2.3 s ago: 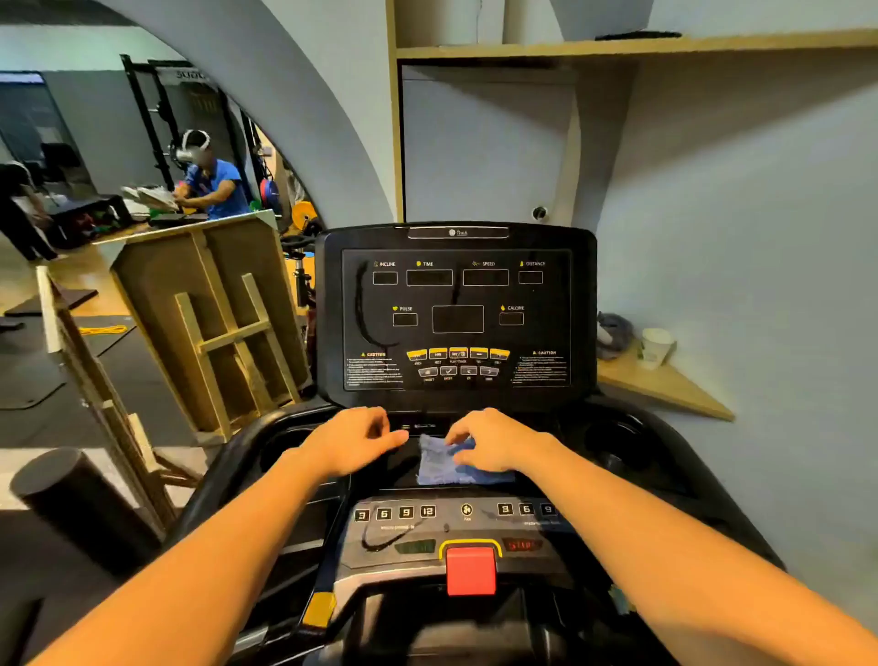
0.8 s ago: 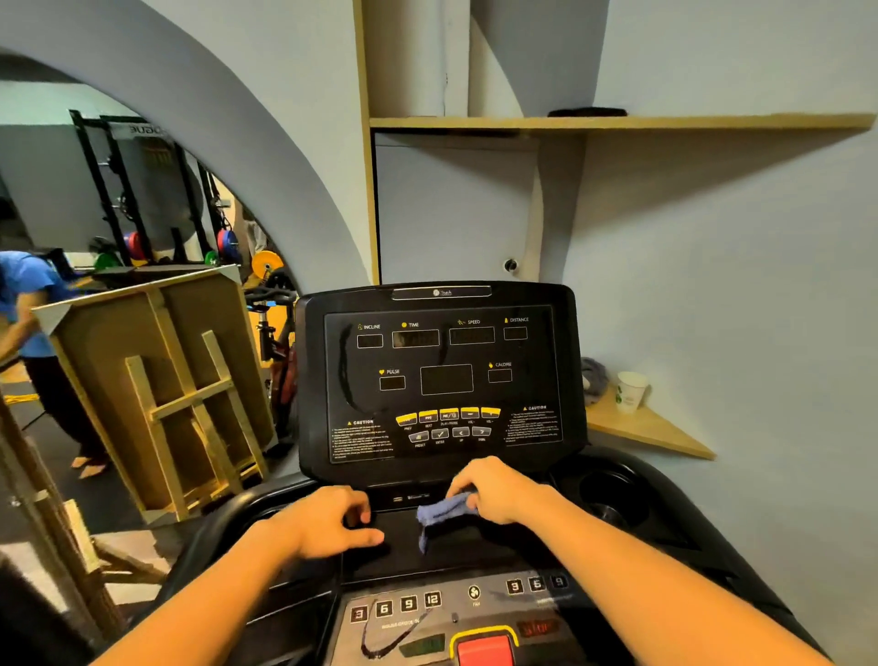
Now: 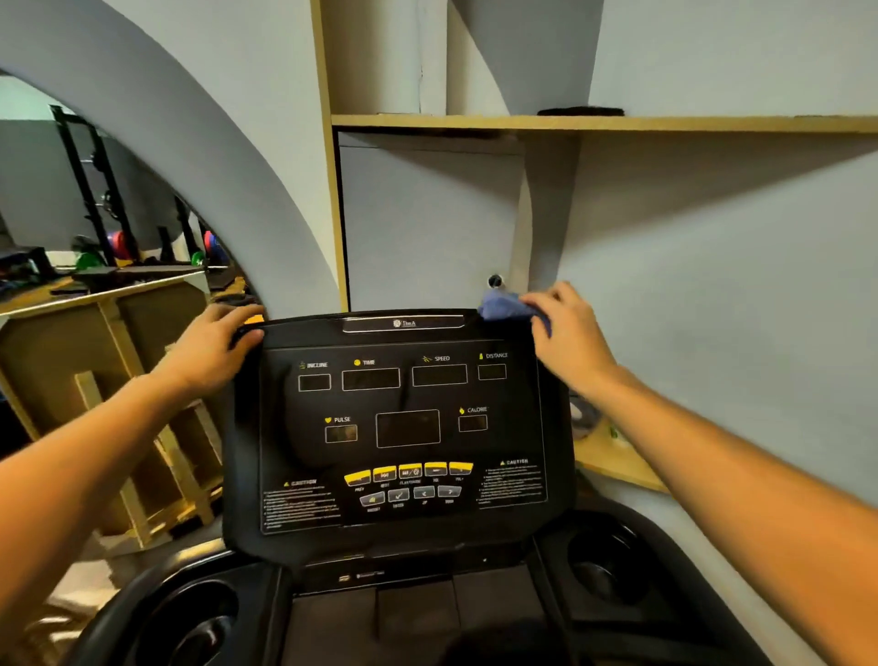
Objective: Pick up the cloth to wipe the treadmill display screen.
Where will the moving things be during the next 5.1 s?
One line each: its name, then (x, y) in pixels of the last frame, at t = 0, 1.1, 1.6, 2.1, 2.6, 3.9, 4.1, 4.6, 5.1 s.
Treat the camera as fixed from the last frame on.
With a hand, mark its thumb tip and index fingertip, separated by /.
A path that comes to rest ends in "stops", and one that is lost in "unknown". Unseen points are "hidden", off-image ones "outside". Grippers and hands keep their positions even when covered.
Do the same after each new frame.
blue cleaning cloth: (510, 308) (522, 377) (523, 480) (518, 494) (481, 499) (286, 510) (280, 474) (278, 357) (333, 338)
left hand: (254, 338)/(261, 315) (259, 332)/(278, 319) (255, 331)/(267, 317) (253, 334)/(260, 317) (251, 345)/(258, 313) (239, 358)/(242, 312) (236, 357)/(243, 314) (220, 332)/(243, 318) (224, 333)/(246, 316)
right hand: (534, 329)/(522, 308) (503, 418)/(506, 370) (506, 527)/(505, 473) (496, 540)/(499, 492) (457, 546)/(458, 495) (258, 559)/(262, 499) (261, 521)/(256, 461) (256, 400)/(250, 348) (323, 377)/(313, 326)

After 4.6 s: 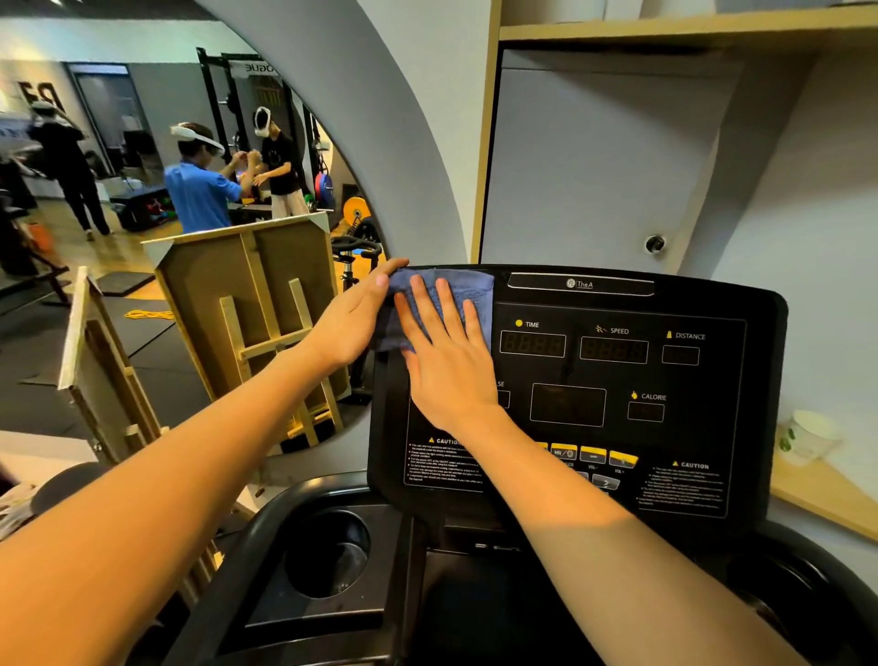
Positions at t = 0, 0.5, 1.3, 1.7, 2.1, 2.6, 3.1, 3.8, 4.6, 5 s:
blue cleaning cloth: (436, 306) (498, 293) (699, 304) (702, 354) (692, 439) (671, 471) (591, 463) (504, 439) (490, 364) (517, 338)
left hand: (390, 273)/(405, 261) (395, 275)/(409, 259) (399, 287)/(414, 259) (399, 289)/(411, 259) (399, 292)/(414, 258) stops
right hand: (409, 349)/(409, 293) (480, 335)/(477, 277) (670, 344)/(680, 289) (673, 396)/(682, 341) (662, 481)/(667, 423) (633, 510)/(644, 454) (557, 506)/(565, 449) (473, 483)/(478, 424) (471, 400)/(469, 345) (504, 375)/(501, 321)

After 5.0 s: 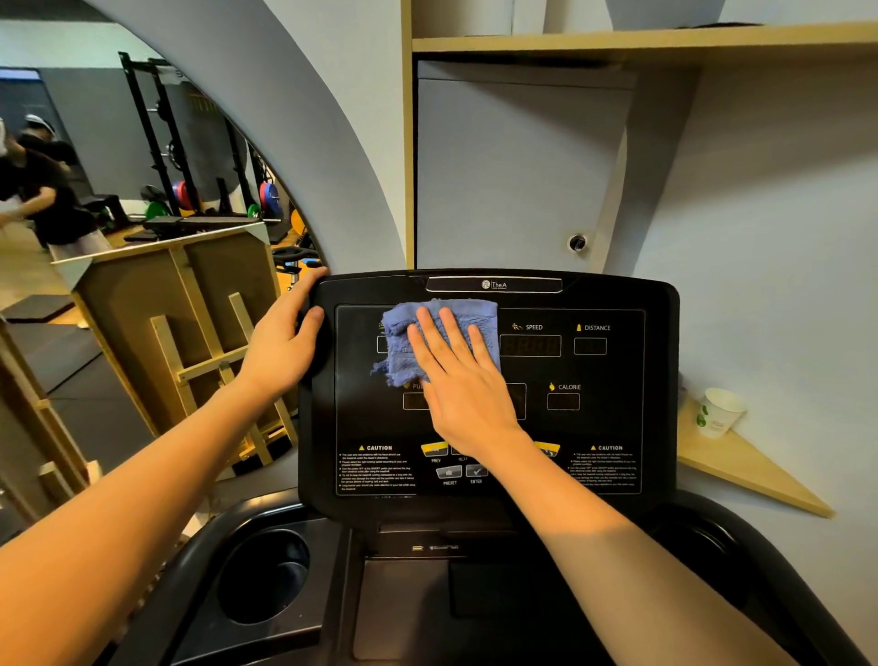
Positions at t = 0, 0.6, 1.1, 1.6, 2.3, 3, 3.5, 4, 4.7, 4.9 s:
blue cleaning cloth: (439, 341) (537, 337) (570, 374) (565, 456) (530, 494) (413, 494) (375, 482) (363, 399) (364, 307) (403, 297)
left hand: (320, 306)/(327, 264) (319, 307)/(324, 265) (319, 307)/(324, 265) (320, 306)/(325, 264) (318, 305)/(323, 263) (316, 306)/(320, 264) (313, 343)/(297, 292) (304, 387)/(288, 342) (306, 391)/(293, 352) (308, 390)/(295, 351)
right hand: (429, 378)/(422, 325) (521, 374)/(520, 323) (551, 414)/(552, 363) (546, 501)/(546, 444) (515, 533)/(510, 487) (387, 553)/(383, 491) (354, 534)/(349, 477) (346, 439)/(332, 384) (356, 344)/(342, 292) (393, 334)/(383, 281)

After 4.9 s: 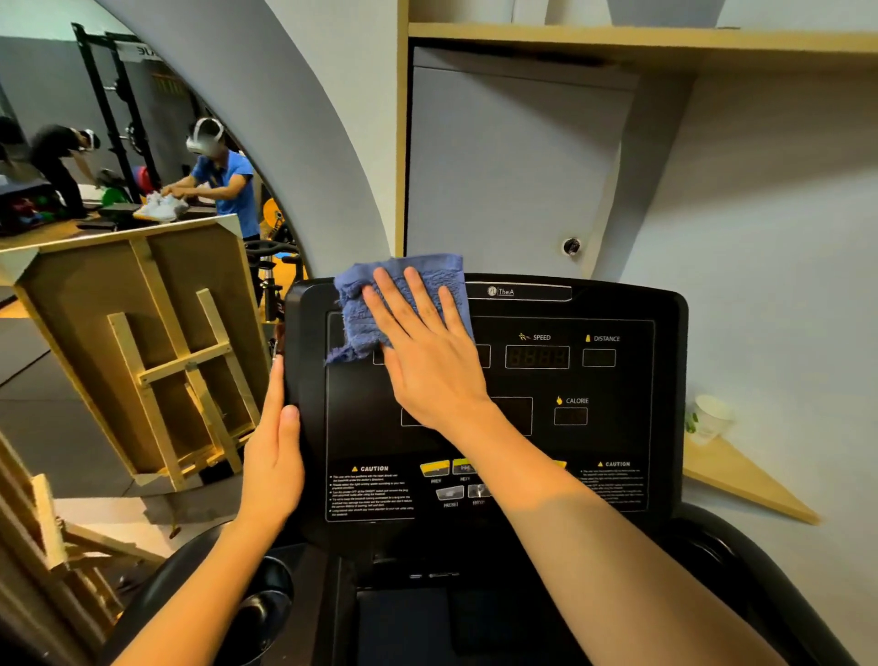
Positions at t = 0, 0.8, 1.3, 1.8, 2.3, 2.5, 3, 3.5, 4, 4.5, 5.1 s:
blue cleaning cloth: (402, 303) (614, 296) (660, 326) (653, 428) (629, 506) (620, 511) (557, 509) (428, 509) (380, 489) (353, 406) (416, 329)
right hand: (390, 344)/(379, 285) (596, 330)/(600, 274) (634, 363)/(646, 313) (627, 464)/(639, 409) (604, 544)/(611, 485) (595, 545)/(595, 491) (530, 549)/(531, 492) (395, 572)/(399, 497) (354, 546)/(351, 480) (333, 447)/(325, 385) (411, 372)/(400, 313)

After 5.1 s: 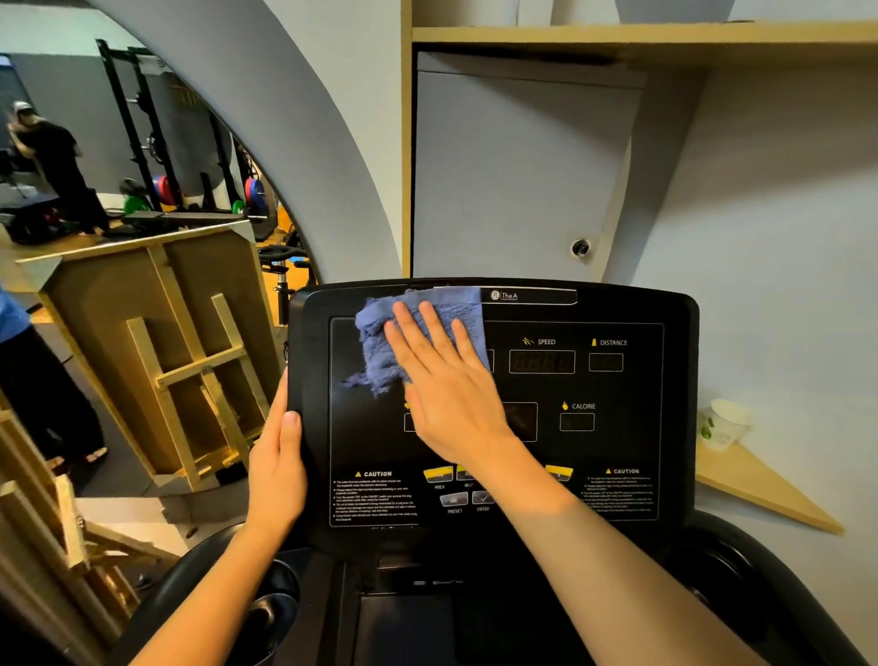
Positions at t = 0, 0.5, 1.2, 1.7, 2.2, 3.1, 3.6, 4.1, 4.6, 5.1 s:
blue cleaning cloth: (420, 334) (537, 323) (586, 384) (570, 453) (504, 463) (405, 423) (439, 367) (493, 362) (506, 399) (504, 440)
right hand: (415, 377)/(403, 319) (521, 359)/(517, 304) (558, 423)/(565, 368) (544, 493)/(548, 438) (471, 503)/(474, 449) (381, 462)/(379, 402) (423, 402)/(419, 347) (473, 400)/(473, 344) (483, 446)/(485, 386) (505, 477)/(483, 425)

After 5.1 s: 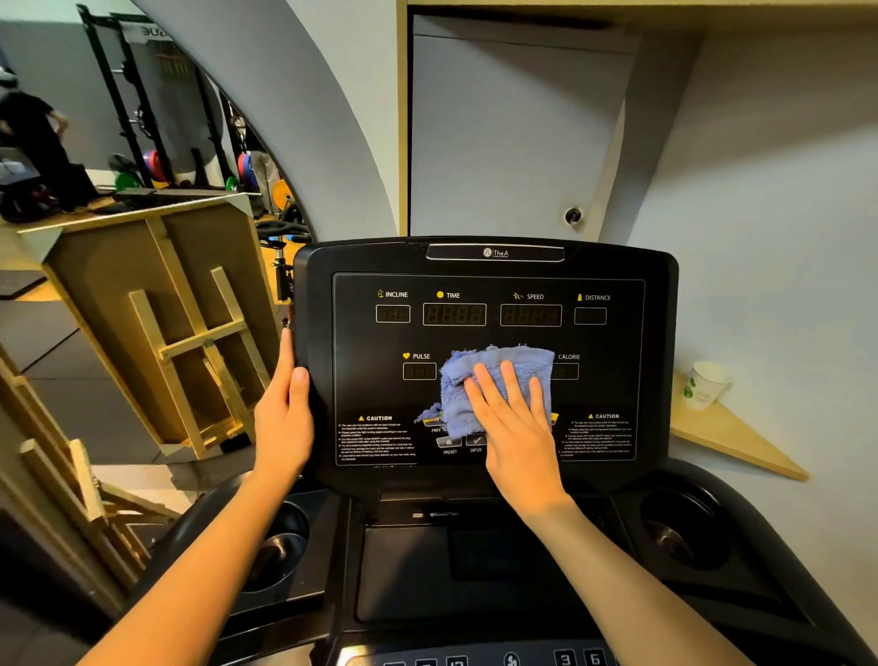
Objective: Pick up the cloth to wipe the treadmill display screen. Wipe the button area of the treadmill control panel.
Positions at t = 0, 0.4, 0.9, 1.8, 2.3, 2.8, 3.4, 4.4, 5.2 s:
blue cleaning cloth: (495, 389) (498, 382) (544, 372) (718, 588) outside outside outside (440, 659) outside
left hand: (303, 367)/(286, 332) (306, 400)/(286, 348) (331, 427)/(316, 371) outside/(341, 616) outside outside outside outside outside
right hand: (497, 424)/(476, 374) (510, 415)/(486, 379) (596, 418)/(568, 368) (785, 646)/(740, 580) outside outside outside/(650, 629) outside/(394, 627) outside

